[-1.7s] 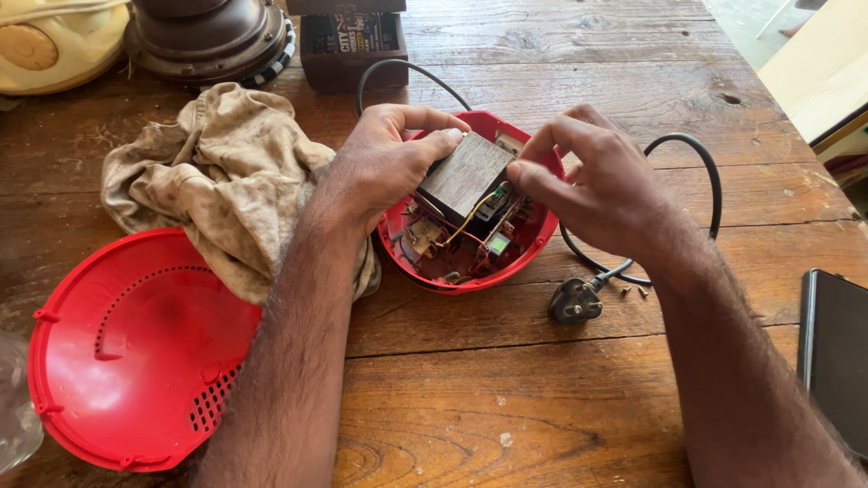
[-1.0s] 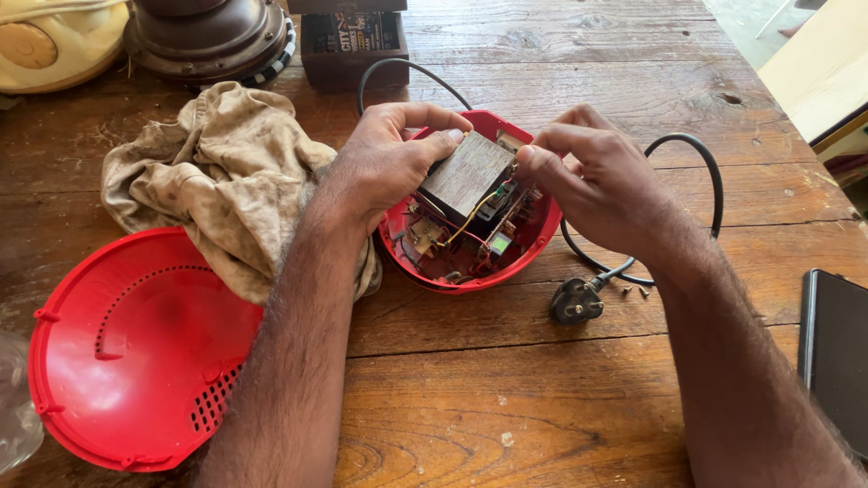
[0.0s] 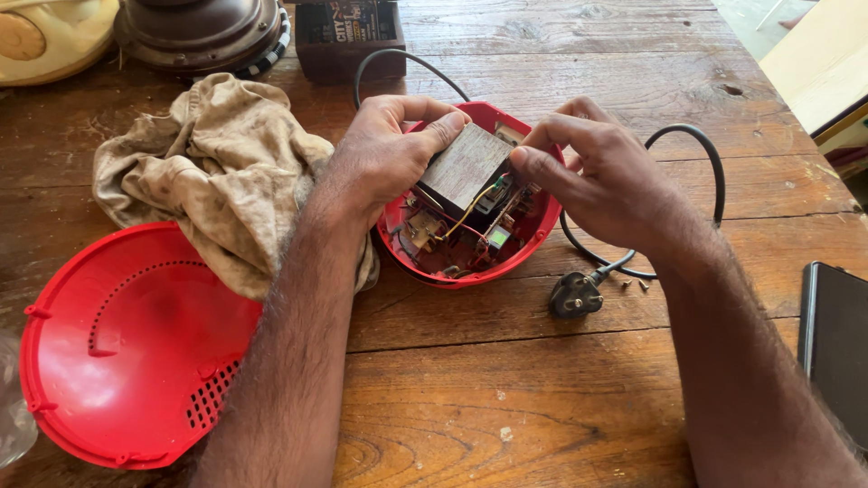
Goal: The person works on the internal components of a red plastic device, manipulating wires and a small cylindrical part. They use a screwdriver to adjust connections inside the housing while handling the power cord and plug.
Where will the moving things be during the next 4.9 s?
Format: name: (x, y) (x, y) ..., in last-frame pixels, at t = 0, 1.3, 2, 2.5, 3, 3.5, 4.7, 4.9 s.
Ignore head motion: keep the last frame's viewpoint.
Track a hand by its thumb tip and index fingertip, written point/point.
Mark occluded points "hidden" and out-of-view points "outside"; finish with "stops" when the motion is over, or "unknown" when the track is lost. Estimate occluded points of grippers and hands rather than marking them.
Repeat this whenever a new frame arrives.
green and yellow screwdriver: hidden hidden hidden (685, 229) (708, 206) (640, 316) (615, 280) (613, 274)
left hand: (462, 120)/(470, 122) (461, 124)/(471, 128) (457, 118)/(464, 127) (459, 116)/(461, 132) (494, 116)/(456, 127) (503, 128)/(465, 137) (494, 125)/(462, 139) (494, 123)/(462, 139)
right hand: (514, 159)/(523, 169) (519, 155)/(526, 171) (516, 154)/(520, 170) (753, 88)/(761, 56) (724, 228)/(738, 197) (653, 355)/(662, 303) (628, 305)/(637, 275) (641, 303)/(643, 269)

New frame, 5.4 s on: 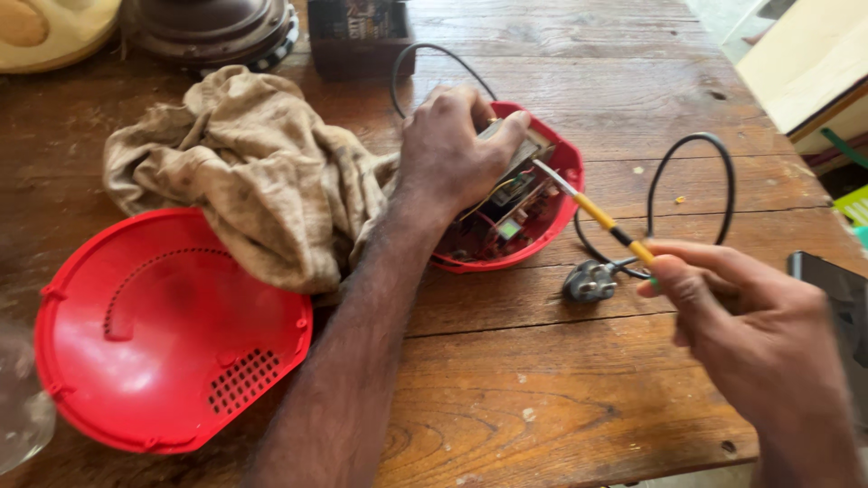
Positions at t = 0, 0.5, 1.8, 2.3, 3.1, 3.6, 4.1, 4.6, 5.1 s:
red plastic device housing with transformer: (503, 187) (507, 188) hidden hidden (505, 191) (506, 197) (508, 203) (510, 210) (521, 233)
green and yellow screwdriver: (640, 252) (649, 247) (639, 252) (627, 244) (628, 247) (629, 249) (640, 252) (757, 287) (708, 233)
right hand: (654, 281)/(660, 254) (668, 269)/(682, 232) (653, 277)/(652, 257) (639, 273)/(640, 246) (640, 299)/(648, 248) (639, 273)/(647, 271) (673, 277)/(643, 292) (757, 351)/(773, 299) (698, 277)/(713, 243)

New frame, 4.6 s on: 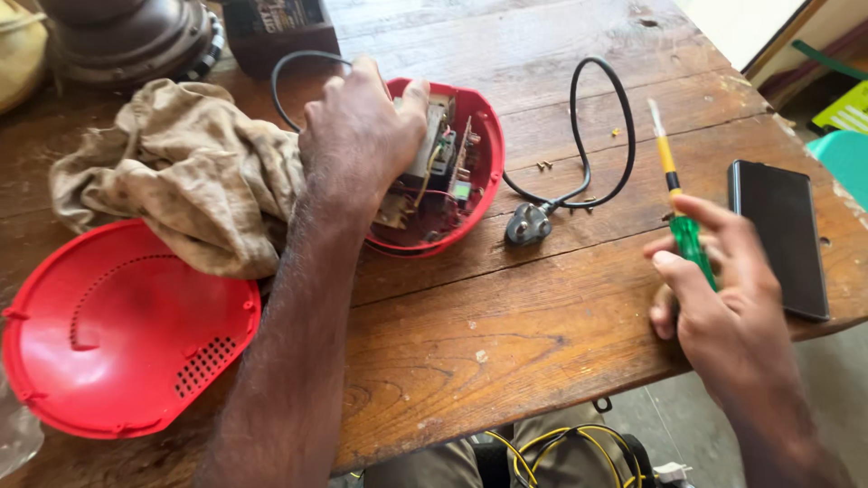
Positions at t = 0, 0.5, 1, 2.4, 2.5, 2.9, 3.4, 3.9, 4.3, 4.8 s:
red plastic device housing with transformer: (429, 167) (431, 184) (418, 174) (441, 177) (441, 175) (441, 173) (452, 170) (455, 171) stops
green and yellow screwdriver: (677, 198) (637, 159) stops
black power cord with plug: (548, 209) (545, 202) (543, 200) (564, 184) stops
left hand: (420, 88)/(372, 84) (379, 115)/(346, 104) (362, 123)/(365, 132) (378, 224)/(327, 192) (387, 235)/(334, 206) (409, 229)/(338, 183) (413, 286)/(374, 203) (336, 296)/(330, 269) (393, 306)/(389, 231) (360, 278)/(356, 255)
right hand: (665, 254)/(680, 203) (618, 198)/(631, 163) (537, 202)/(545, 175) (523, 199)/(536, 153) (520, 198)/(534, 151) (521, 195)/(536, 148) (531, 198)/(548, 148) (532, 199)/(551, 147) (534, 202)/(550, 151) (536, 200)/(557, 147)

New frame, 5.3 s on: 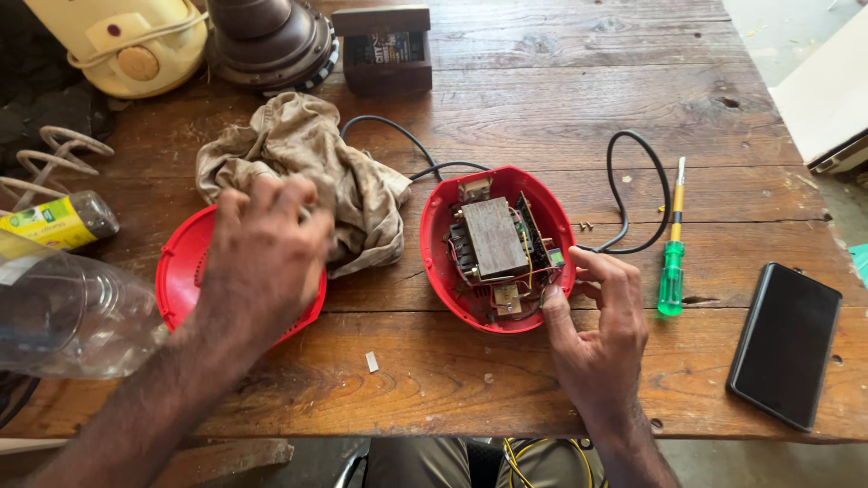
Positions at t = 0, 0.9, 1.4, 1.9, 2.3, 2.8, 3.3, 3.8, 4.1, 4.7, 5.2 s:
stained beige cloth: (305, 174) (305, 163) (298, 161) (310, 169) (321, 177) (334, 183) (335, 200) (335, 200) (332, 201) (315, 168) (325, 162)
red vented plastic cover: (224, 275) (252, 304) (240, 300) (257, 303) (258, 298) (254, 309) (247, 329) stops
left hand: (322, 249)/(322, 216) (438, 313)/(425, 228) (398, 242)/(423, 250) (440, 309)/(437, 277) (445, 321)/(441, 296) (439, 311)/(461, 285) (487, 340)/(486, 298) (470, 332)/(503, 284) (459, 320)/(487, 294) (311, 138)/(283, 97) (374, 192)/(338, 123)

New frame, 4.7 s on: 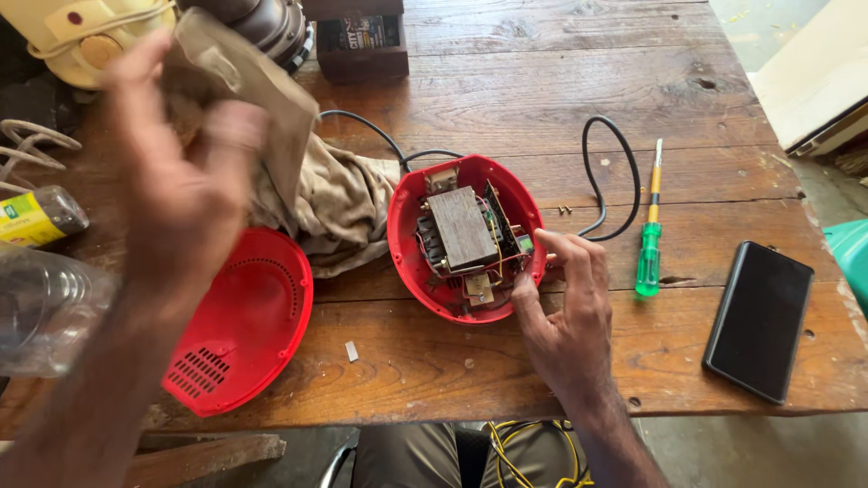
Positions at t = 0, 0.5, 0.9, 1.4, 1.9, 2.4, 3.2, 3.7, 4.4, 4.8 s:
stained beige cloth: (285, 156) (295, 149) (294, 174) stops
left hand: (264, 119)/(233, 77) (333, 175)/(292, 103) (431, 284)/(383, 260) (433, 280)/(381, 258) (433, 282)/(379, 257) (434, 291)/(374, 269) (418, 306)/(373, 284) (417, 311)/(380, 290) (416, 311)/(376, 305) (409, 316)/(365, 298)
right hand: (525, 275)/(543, 231) (529, 263)/(545, 228) (550, 272)/(566, 239) (549, 286)/(565, 252) (545, 260)/(566, 228) (552, 276)/(568, 245) (534, 155)/(529, 165) (507, 146)/(500, 144) (512, 155)/(509, 141) (509, 172)/(514, 151)

